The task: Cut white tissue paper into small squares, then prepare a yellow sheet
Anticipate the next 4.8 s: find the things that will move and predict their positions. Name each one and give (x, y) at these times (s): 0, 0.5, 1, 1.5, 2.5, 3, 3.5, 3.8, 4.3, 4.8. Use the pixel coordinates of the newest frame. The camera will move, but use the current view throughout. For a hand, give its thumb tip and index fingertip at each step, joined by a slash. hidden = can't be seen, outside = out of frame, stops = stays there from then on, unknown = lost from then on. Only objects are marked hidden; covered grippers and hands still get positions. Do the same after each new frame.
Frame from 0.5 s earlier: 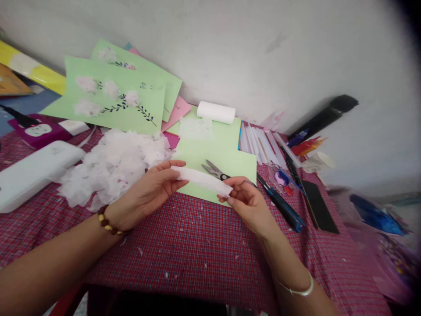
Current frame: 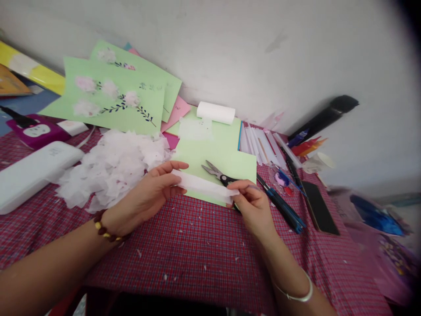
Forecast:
black-handled scissors: (225, 179) (225, 179) (225, 179) (225, 179) (225, 179) (225, 179) (225, 179) (228, 185) (245, 187) (204, 214)
folded white tissue strip: (205, 186) (203, 183) (201, 182) (203, 184) (197, 191) (195, 189) (192, 192) (171, 167) (154, 153) (156, 155)
left hand: (185, 179)/(186, 168) (183, 178)/(184, 163) (184, 181)/(185, 164) (185, 181)/(185, 165) (199, 184)/(196, 192) (196, 185)/(195, 183) (195, 193)/(195, 195) (177, 169)/(169, 168) (158, 147)/(147, 150) (155, 149)/(152, 151)
right hand: (231, 191)/(228, 191) (233, 195)/(232, 198) (234, 192)/(231, 195) (226, 193)/(228, 180) (205, 211)/(212, 213) (204, 209)/(211, 210) (208, 208)/(210, 206) (238, 198)/(234, 183) (244, 194)/(242, 180) (229, 226)/(204, 219)

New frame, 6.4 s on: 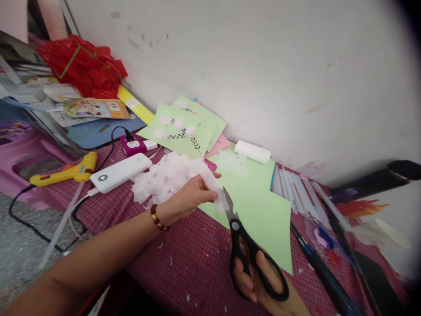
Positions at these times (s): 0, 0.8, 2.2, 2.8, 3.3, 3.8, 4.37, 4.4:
black-handled scissors: (240, 236) (241, 236) (238, 238) (241, 238) (243, 242) (238, 245) (235, 251) (235, 251)
folded white tissue strip: (213, 184) (219, 194) (219, 194) (221, 199) (220, 199) (217, 215) (217, 239) (217, 239)
left hand: (220, 197)/(221, 177) (231, 217)/(236, 195) (224, 199)/(225, 200) (225, 199)/(223, 204) (221, 199)/(218, 201) (215, 211)/(213, 214) (215, 236)/(213, 241) (216, 236)/(214, 241)
right hand: (256, 252)/(238, 252) (260, 250)/(230, 236) (256, 255)/(229, 240) (262, 251)/(230, 239) (265, 257)/(231, 243) (261, 260)/(231, 262) (258, 265)/(230, 277) (257, 266)/(231, 281)

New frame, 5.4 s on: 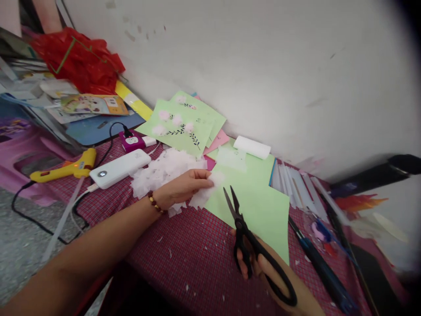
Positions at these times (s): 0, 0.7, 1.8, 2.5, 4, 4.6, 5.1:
black-handled scissors: hidden (226, 219) (229, 211) (224, 212) (223, 209) (233, 212) (244, 207)
folded white tissue strip: (216, 180) (207, 179) (208, 181) (208, 179) (208, 180) (203, 176) (211, 186)
left hand: (215, 186)/(213, 186) (210, 186)/(203, 189) (211, 186)/(205, 189) (209, 182)/(201, 185) (209, 185)/(205, 190) (201, 174)/(198, 182) (209, 182)/(206, 193)

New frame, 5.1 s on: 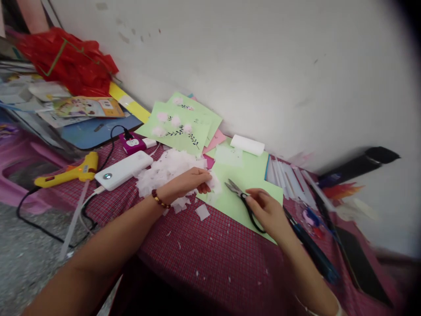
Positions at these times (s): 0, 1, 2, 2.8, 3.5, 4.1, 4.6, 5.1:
black-handled scissors: (245, 198) (258, 203) stops
white tissue sheet with pink specks: (229, 155) (229, 155) (229, 155) (229, 155) (233, 152) (234, 145) (239, 245) (235, 240)
left hand: (211, 179)/(209, 189) (198, 171)/(199, 175) (165, 138)/(164, 135) (156, 134)/(158, 132) (246, 173)/(245, 169) (239, 153)/(237, 155) (253, 262)/(252, 242) (220, 189)/(220, 189)
right hand: (248, 198)/(245, 195) (205, 212)/(201, 214) (212, 186)/(212, 183) (213, 187)/(207, 184) (244, 215)/(237, 214) (246, 213)/(241, 211) (254, 212)/(246, 208) (251, 217)/(242, 213)

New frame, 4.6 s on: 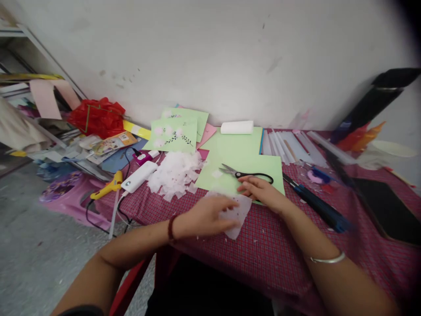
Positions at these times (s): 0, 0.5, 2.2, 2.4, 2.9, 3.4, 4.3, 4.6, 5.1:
white tissue sheet with pink specks: (232, 212) (227, 208) (227, 208) (227, 210) (235, 202) (227, 211) (226, 223) (226, 220) (223, 218)
left hand: (237, 219)/(239, 205) (214, 173)/(214, 172) (206, 196)/(210, 193) (216, 188)/(215, 181) (211, 200)/(214, 180) (208, 211)/(207, 187) (203, 226)/(209, 228) (207, 216)/(208, 221) (203, 209)/(201, 216)

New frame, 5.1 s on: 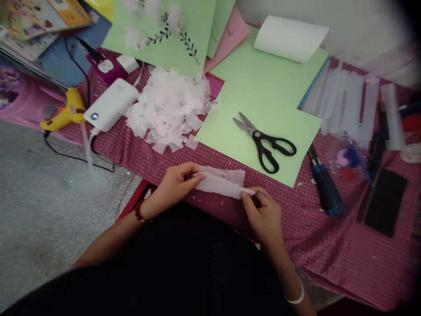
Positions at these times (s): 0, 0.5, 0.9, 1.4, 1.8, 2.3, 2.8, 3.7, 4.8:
white tissue sheet with pink specks: (221, 182) (221, 181) (220, 179) (218, 179) (219, 193) (218, 193) (204, 221) (234, 181) (224, 179)
left hand: (203, 176)/(199, 181) (200, 174)/(196, 178) (199, 172)/(195, 177) (197, 173)/(195, 175) (195, 232)/(206, 226) (206, 178)/(204, 172) (188, 217)/(190, 199) (202, 192)/(214, 192) (204, 169)/(200, 167)
right hand: (243, 193)/(241, 197) (242, 178)/(242, 187) (242, 175)/(243, 182) (245, 178)/(243, 185) (264, 218)/(261, 211) (221, 236)/(217, 231) (204, 262)/(201, 238) (251, 214)/(246, 213) (245, 178)/(247, 182)

